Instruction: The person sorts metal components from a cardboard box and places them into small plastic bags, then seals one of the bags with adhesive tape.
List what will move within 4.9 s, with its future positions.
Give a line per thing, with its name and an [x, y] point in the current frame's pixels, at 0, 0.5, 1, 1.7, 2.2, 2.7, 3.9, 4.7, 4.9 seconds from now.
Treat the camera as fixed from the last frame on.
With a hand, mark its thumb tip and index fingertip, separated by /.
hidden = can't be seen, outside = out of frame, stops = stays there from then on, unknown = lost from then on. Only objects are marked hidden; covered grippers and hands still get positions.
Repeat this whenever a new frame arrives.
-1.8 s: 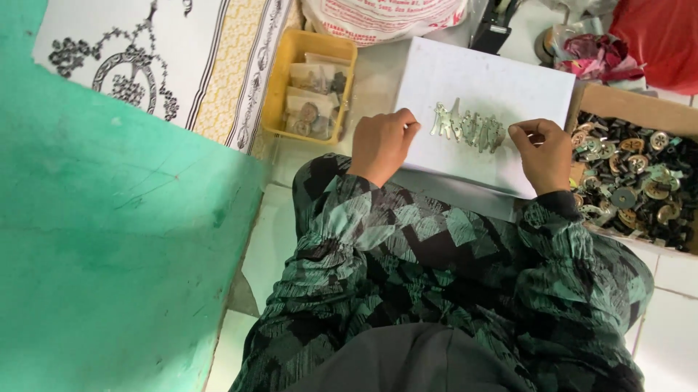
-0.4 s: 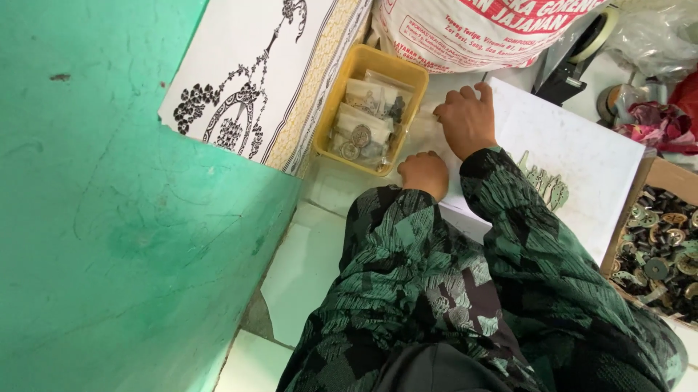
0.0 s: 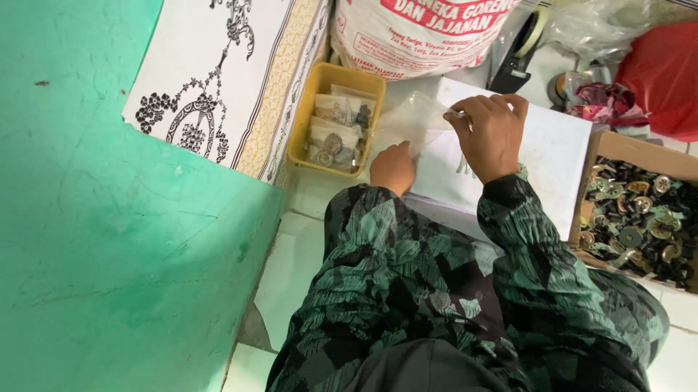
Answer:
clear plastic bag: [412, 122] [487, 205] [497, 261] [526, 267] [550, 251] [544, 278] [590, 288] [610, 321] [587, 356]
left hand: [409, 158]/[406, 143] [440, 216]/[454, 206] [460, 240]/[463, 247] [505, 260]/[499, 225] [588, 315]/[573, 298] [566, 305]/[554, 297] [597, 287]/[588, 286] [507, 260]/[510, 258] [582, 266]/[585, 239]
right hand: [452, 112]/[456, 112] [527, 207]/[535, 207] [537, 279]/[540, 274] [577, 277]/[573, 283] [571, 276]/[566, 285] [583, 264]/[587, 261] [591, 297]/[608, 297] outside/[692, 268] [655, 298]/[615, 289]

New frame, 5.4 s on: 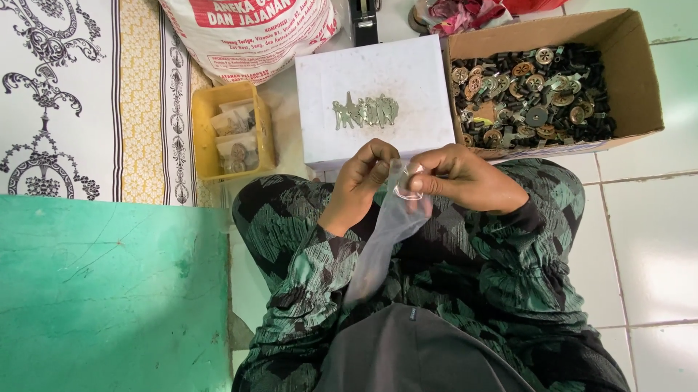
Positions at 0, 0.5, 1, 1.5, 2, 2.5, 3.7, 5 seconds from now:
clear plastic bag: [387, 226] [398, 180] [384, 149] [383, 142] [381, 132] [355, 136] [304, 78] [265, 93]
left hand: [388, 161]/[395, 171] [376, 188]/[403, 176] [358, 179]/[336, 130] [366, 184]/[337, 129] [347, 168]/[361, 149] [294, 148]/[310, 143] [282, 128]/[278, 114] [279, 126]/[276, 122]
right hand: [407, 186]/[402, 202] [440, 122]/[424, 135] [446, 119]/[425, 94] [445, 116]/[428, 87] [448, 114]/[428, 85] [445, 116]/[425, 92] [330, 64]/[312, 60] [290, 144]/[290, 141]

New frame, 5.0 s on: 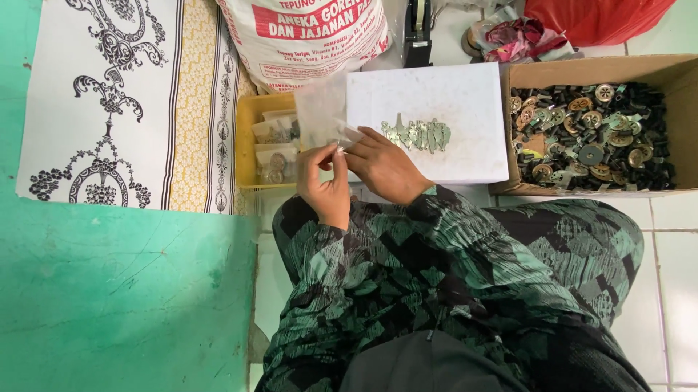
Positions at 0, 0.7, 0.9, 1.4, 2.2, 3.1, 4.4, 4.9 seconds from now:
clear plastic bag: [324, 111] [361, 143] [362, 148] [383, 150] [386, 139] [381, 146] [390, 120] [401, 124]
first bunch of flat metal parts: [436, 135] [436, 135] [431, 132] [438, 132] [400, 128] [386, 130] hidden hidden
second bunch of flat metal parts: [417, 135] [417, 135] [417, 135] [417, 135] hidden hidden [420, 130] [430, 131]
left hand: [335, 147]/[334, 143] [379, 137]/[375, 133] [379, 134]/[373, 133] [381, 140]/[393, 135] [381, 134]/[377, 117] [374, 128]/[369, 111] [358, 96]/[348, 77] [371, 102]/[364, 85]
right hand: [340, 163]/[340, 160] [435, 132]/[456, 114] [424, 145]/[440, 125] [447, 135]/[446, 123] [401, 131]/[406, 120] [395, 131]/[392, 122] [409, 143]/[432, 118] [441, 141]/[435, 134]

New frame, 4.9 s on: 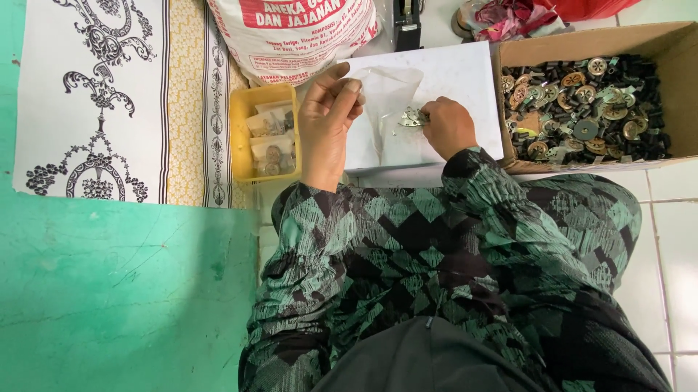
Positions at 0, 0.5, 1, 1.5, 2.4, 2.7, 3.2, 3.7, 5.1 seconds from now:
clear plastic bag: [386, 107] [391, 104] [381, 118] [367, 124] [409, 88] [412, 89] [382, 115] [380, 139] [384, 120]
second bunch of flat metal parts: [420, 115] [462, 27] [384, 91] [374, 111] [359, 141] [361, 141] hidden hidden hidden
flat silver metal part: [408, 120] [408, 120] [408, 120] [408, 120] [408, 120] [408, 120] hidden hidden [435, 93]
left hand: [354, 86]/[347, 70] [363, 83]/[358, 69] [356, 83]/[354, 69] [332, 101]/[330, 82] [334, 141]/[351, 116] [357, 144]/[354, 125] [345, 124]/[337, 97] [376, 112]/[372, 113] [374, 100]/[379, 104]
right hand: [432, 125]/[425, 118] [464, 27]/outside [383, 85]/[380, 79] [371, 96]/[375, 95] [487, 18]/outside [492, 21]/outside [385, 108]/[367, 101] [391, 118]/[386, 97] [427, 103]/[431, 94]

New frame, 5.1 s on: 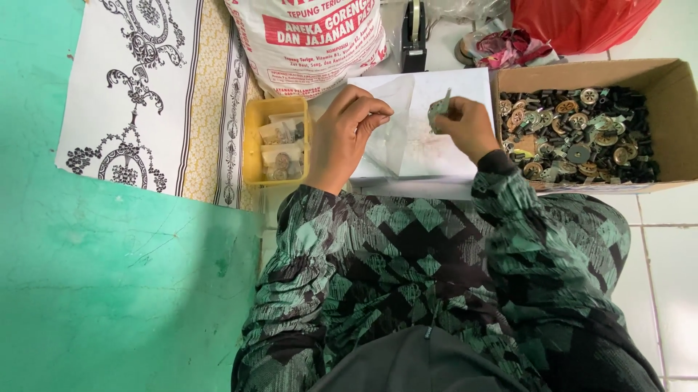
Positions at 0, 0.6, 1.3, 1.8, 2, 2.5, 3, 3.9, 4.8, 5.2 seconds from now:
clear plastic bag: [393, 125] [391, 138] [386, 144] [384, 108] [418, 88] [418, 99] [423, 103] [417, 119] [428, 124] [420, 141]
first bunch of flat metal parts: hidden hidden [383, 166] [379, 145] [373, 137] [373, 134] [426, 137] [410, 148] [381, 150] [383, 158]
second bunch of flat metal parts: hidden hidden [383, 166] [379, 145] [373, 137] [373, 134] [426, 137] [410, 148] [381, 150] [383, 158]
flat silver metal part: [440, 110] [397, 83] hidden hidden hidden hidden hidden hidden hidden hidden
left hand: [384, 107]/[389, 110] [386, 111]/[394, 109] [375, 114]/[386, 107] [375, 151]/[386, 142] [375, 147]/[377, 140] [361, 143]/[372, 141] [370, 150]/[392, 142] [372, 149]/[393, 146] [374, 137]/[366, 123] [361, 147]/[343, 130]
right hand: [432, 119]/[435, 112] [399, 85]/[399, 79] [382, 123]/[385, 109] [408, 74]/[404, 74] [481, 27]/[478, 32] [481, 38]/[480, 44] [434, 55]/[434, 56] [445, 59]/[444, 63] [488, 76]/[487, 87] [465, 119]/[460, 118]

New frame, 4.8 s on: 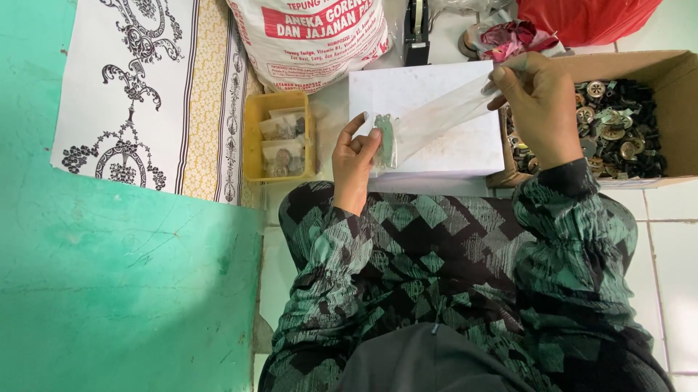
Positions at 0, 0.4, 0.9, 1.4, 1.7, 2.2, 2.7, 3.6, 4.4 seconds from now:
clear plastic bag: [431, 118] [422, 135] [385, 136] [366, 123] [367, 123] [387, 120] [383, 122] [383, 120] [381, 95]
first bunch of flat metal parts: [383, 144] [385, 152] [378, 154] [370, 156] [371, 154] [381, 154] [378, 156] [387, 159] [400, 151]
second bunch of flat metal parts: [383, 144] [385, 152] [378, 154] [370, 156] [371, 154] [381, 154] [378, 156] [387, 159] [400, 151]
flat silver metal part: [386, 125] [386, 125] [392, 129] [397, 133] [399, 135] [422, 145] [412, 64] hidden hidden
left hand: [375, 131]/[367, 117] [362, 142]/[343, 124] [374, 105]/[391, 73] [363, 110]/[366, 106] [368, 107]/[369, 102] [393, 112]/[400, 107] [392, 113]/[396, 107] [390, 148]/[345, 89] [393, 119]/[387, 111]
right hand: [493, 67]/[491, 78] [468, 112]/[463, 111] [390, 114]/[383, 116] [401, 125]/[379, 110] [413, 135]/[394, 130] [431, 143]/[430, 142] [417, 53]/[433, 43] [386, 110]/[384, 112] [405, 144]/[408, 141]

